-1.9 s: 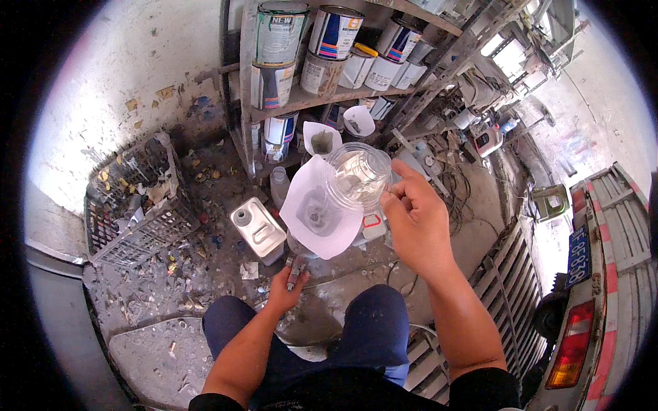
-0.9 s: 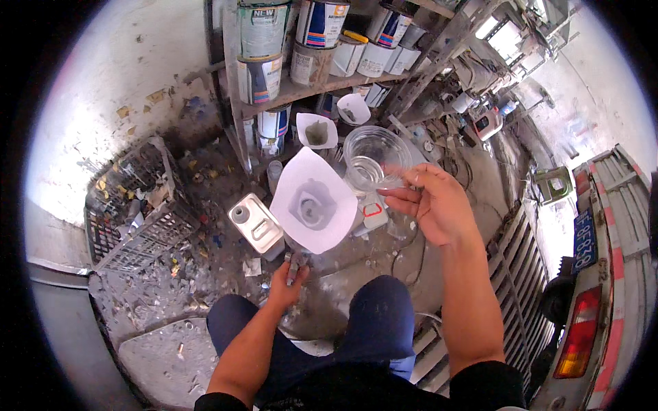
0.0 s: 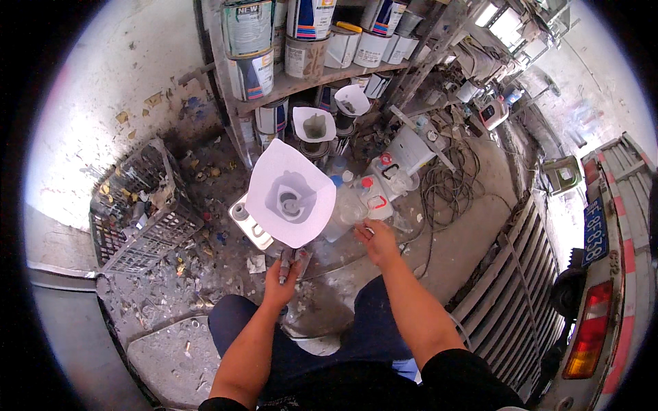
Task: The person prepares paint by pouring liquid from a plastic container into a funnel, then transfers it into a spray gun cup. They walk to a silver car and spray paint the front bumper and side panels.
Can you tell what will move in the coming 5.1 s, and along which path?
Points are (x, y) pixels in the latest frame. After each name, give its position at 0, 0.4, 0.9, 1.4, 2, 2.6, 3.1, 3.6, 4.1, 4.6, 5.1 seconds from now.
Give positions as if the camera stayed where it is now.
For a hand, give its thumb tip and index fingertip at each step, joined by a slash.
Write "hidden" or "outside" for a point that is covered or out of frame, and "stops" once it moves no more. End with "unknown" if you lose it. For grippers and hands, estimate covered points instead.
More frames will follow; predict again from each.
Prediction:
white paper strainer funnel: (290, 196) (296, 194) (304, 196) (322, 169) (368, 169) (355, 202) (355, 202) (355, 202) (355, 202) hidden hidden
paint spray gun with cup: (287, 259) (289, 256) (292, 257) (299, 233) (298, 230) (286, 232) (245, 270) (258, 261) outside hidden hidden
gray air hose: hidden hidden hidden hidden hidden (453, 315) (452, 292) (496, 362) hidden hidden hidden
left hand: (301, 267)/(292, 259) (302, 266)/(293, 255) (301, 266)/(299, 257) (303, 266)/(302, 262) (303, 267)/(300, 257) (295, 268)/(290, 263) (286, 306)/(280, 301) (305, 357)/(293, 339) outside unknown
right hand: (367, 221)/(365, 222) (385, 220)/(383, 227) (330, 247)/(328, 226) (352, 220)/(359, 212) (396, 204)/(394, 204) (371, 248)/(380, 232) (400, 304)/(403, 315) (408, 396)/(404, 390) outside outside outside

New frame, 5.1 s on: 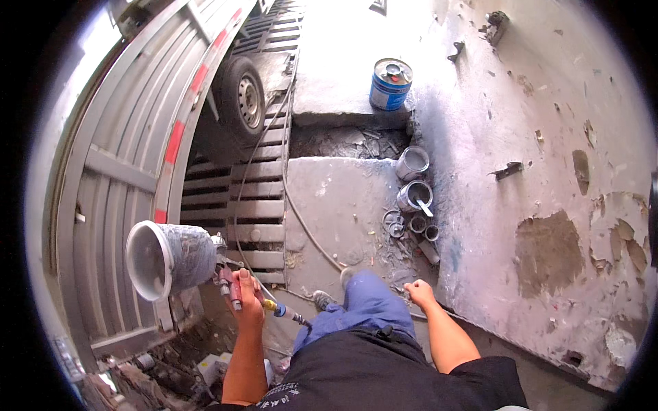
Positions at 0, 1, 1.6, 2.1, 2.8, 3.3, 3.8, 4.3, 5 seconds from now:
paint spray gun with cup: (197, 262) (278, 39) (289, 51) (297, 66) (310, 54) (335, 45) (354, 41) (361, 39) (371, 34)
round gray spray cup lid: (393, 70) (393, 70) (393, 70) (390, 68) (389, 25) outside outside outside outside
gray air hose: (314, 241) (347, 86) (339, 80) (341, 95) (331, 69) (280, 61) stops
left hand: (242, 271)/(248, 279) (305, 54)/(306, 60) (313, 62)/(313, 65) (321, 75)/(322, 79) (329, 56)/(328, 63) (341, 53)/(337, 59) (353, 49)/(350, 53) (359, 47)/(355, 52) (366, 44)/(362, 47)
right hand: (406, 286)/(410, 292) (436, 179)/(436, 178) (402, 94)/(409, 93) (386, 72)/(397, 65) (402, 22)/(389, 28) outside outside outside outside

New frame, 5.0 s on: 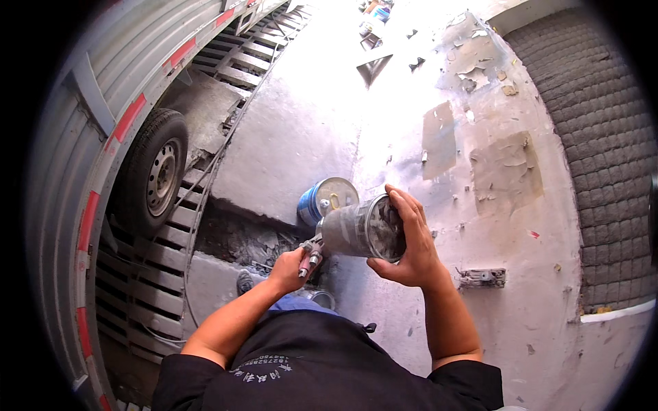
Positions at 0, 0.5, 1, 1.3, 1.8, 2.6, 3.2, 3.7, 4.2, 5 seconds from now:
paint spray gun with cup: (331, 236) (332, 238) (333, 236) (332, 236) (333, 244) (334, 233) (327, 238) (325, 243) (328, 243) (329, 201)
round gray spray cup lid: (385, 228) (385, 231) (388, 228) (387, 228) (388, 237) (395, 226) (386, 231) (382, 240) (385, 241) (354, 162)
left hand: (317, 261)/(310, 254) (315, 263)/(310, 256) (318, 258)/(311, 255) (314, 262)/(311, 255) (321, 264)/(315, 261) (319, 260)/(315, 254) (317, 260)/(309, 257) (319, 262)/(313, 257) (319, 262)/(312, 259) (332, 228)/(321, 233)
right hand: (374, 256)/(394, 191) (364, 258)/(400, 197) (366, 249)/(403, 191) (362, 258)/(402, 193) (370, 264)/(391, 199) (377, 259)/(407, 190) (363, 262)/(403, 197) (361, 267)/(396, 200) (363, 263)/(400, 207) (466, 230)/(438, 212)

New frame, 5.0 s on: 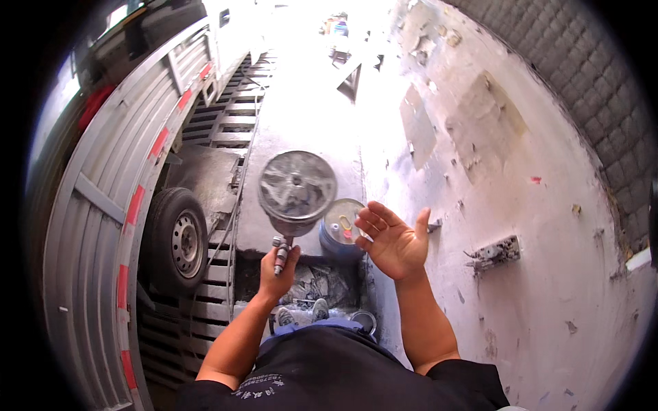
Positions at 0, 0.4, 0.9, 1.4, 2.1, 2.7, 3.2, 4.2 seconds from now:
paint spray gun with cup: (288, 226) (292, 216) (313, 205) (333, 236) (332, 237) (351, 190) (367, 129) (313, 44)
round gray spray cup lid: (297, 185) (287, 167) (336, 147) (398, 192) (385, 182) (429, 124) (426, 63) (342, 19)
gray air hose: (228, 267) (228, 267) (291, 325) (262, 350) (270, 366) (280, 333) (282, 258) (291, 63)
left hand: (296, 250)/(291, 256) (306, 239)/(301, 249) (325, 238)/(316, 238) (289, 295)/(295, 276) (281, 309)/(284, 300) (301, 314)/(305, 302) (271, 217)/(277, 214) (270, 37)/(276, 41)
right hand: (429, 209)/(374, 202) (406, 215)/(397, 245) (314, 279)/(321, 238) (303, 283)/(306, 267) (308, 278)/(310, 275) (333, 236)/(325, 222) (351, 173)/(342, 163) (307, 52)/(303, 52)

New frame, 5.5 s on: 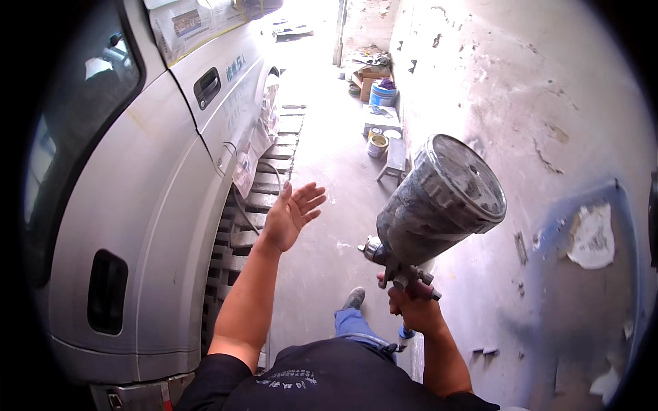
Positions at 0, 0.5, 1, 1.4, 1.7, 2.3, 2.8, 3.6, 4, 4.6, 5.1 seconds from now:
paint spray gun with cup: (401, 254) (415, 107) (390, 67) (380, 50) (378, 42) (371, 32) (358, 20) outside outside (300, 0) (290, 4)
round gray spray cup lid: (466, 179) (442, 67) (403, 39) (396, 29) (390, 24) (380, 16) (368, 6) hidden hidden outside outside
gray air hose: (365, 337) (373, 184) (353, 137) (354, 101) (360, 86) (352, 71) (346, 53) (335, 29) (325, 34) (321, 30) (321, 30)
left hand: (286, 183)/(316, 185) (338, 156)/(351, 165) (341, 140)/(344, 150) (341, 111)/(342, 119) (345, 93)/(345, 101) (343, 79)/(344, 86) (346, 63)/(348, 68) (315, 78)/(313, 79) (314, 81)/(314, 84) (328, 68)/(331, 72) (338, 65)/(343, 70)
right hand: (388, 291)/(382, 277) (409, 127)/(404, 130) (384, 79)/(383, 85) (381, 54)/(375, 64) (379, 46)/(374, 55) (367, 40)/(367, 43) (357, 27)/(354, 29) outside outside (306, 1)/(303, 4) (297, 5)/(295, 7)

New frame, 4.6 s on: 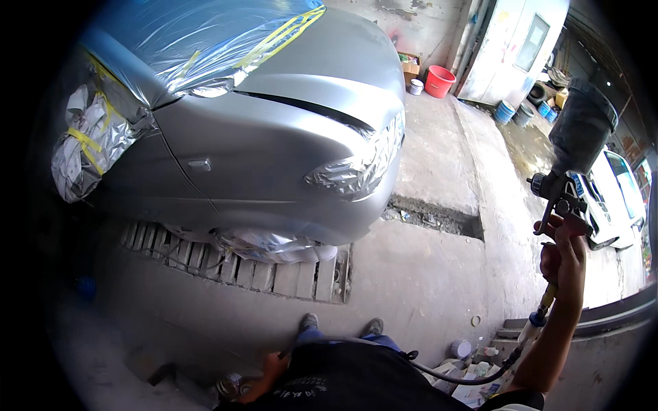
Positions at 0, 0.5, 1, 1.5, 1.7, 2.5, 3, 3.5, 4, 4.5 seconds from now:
paint spray gun with cup: (559, 185) (529, 154) (528, 131) (455, 57) (390, 28) (339, 6) (432, 39) (485, 87) (480, 111) (455, 78)
round gray spray cup lid: (593, 101) (546, 74) (539, 47) outside outside outside outside (496, 25) (493, 59) (456, 4)
gray air hose: (391, 348) (432, 341) (424, 338) (395, 340) (380, 338) (390, 324) (428, 311) (453, 313) (450, 307) (444, 312)
left hand: (290, 353)/(284, 358) (317, 375)/(314, 384) (312, 360)/(308, 365) (298, 354)/(296, 360) (292, 356)/(290, 361) (299, 355)/(296, 361) (315, 355)/(311, 360) (318, 352)/(315, 356) (318, 359)/(314, 364) (315, 357)/(312, 362)
right hand: (564, 224)/(552, 217) (540, 189)/(530, 185) (540, 164)/(530, 166) (485, 101)/(475, 110) (427, 67)/(416, 77) (373, 29)/(371, 46) (459, 65)/(451, 72) (498, 109)/(491, 118) (483, 129)/(480, 140) (464, 107)/(463, 116)

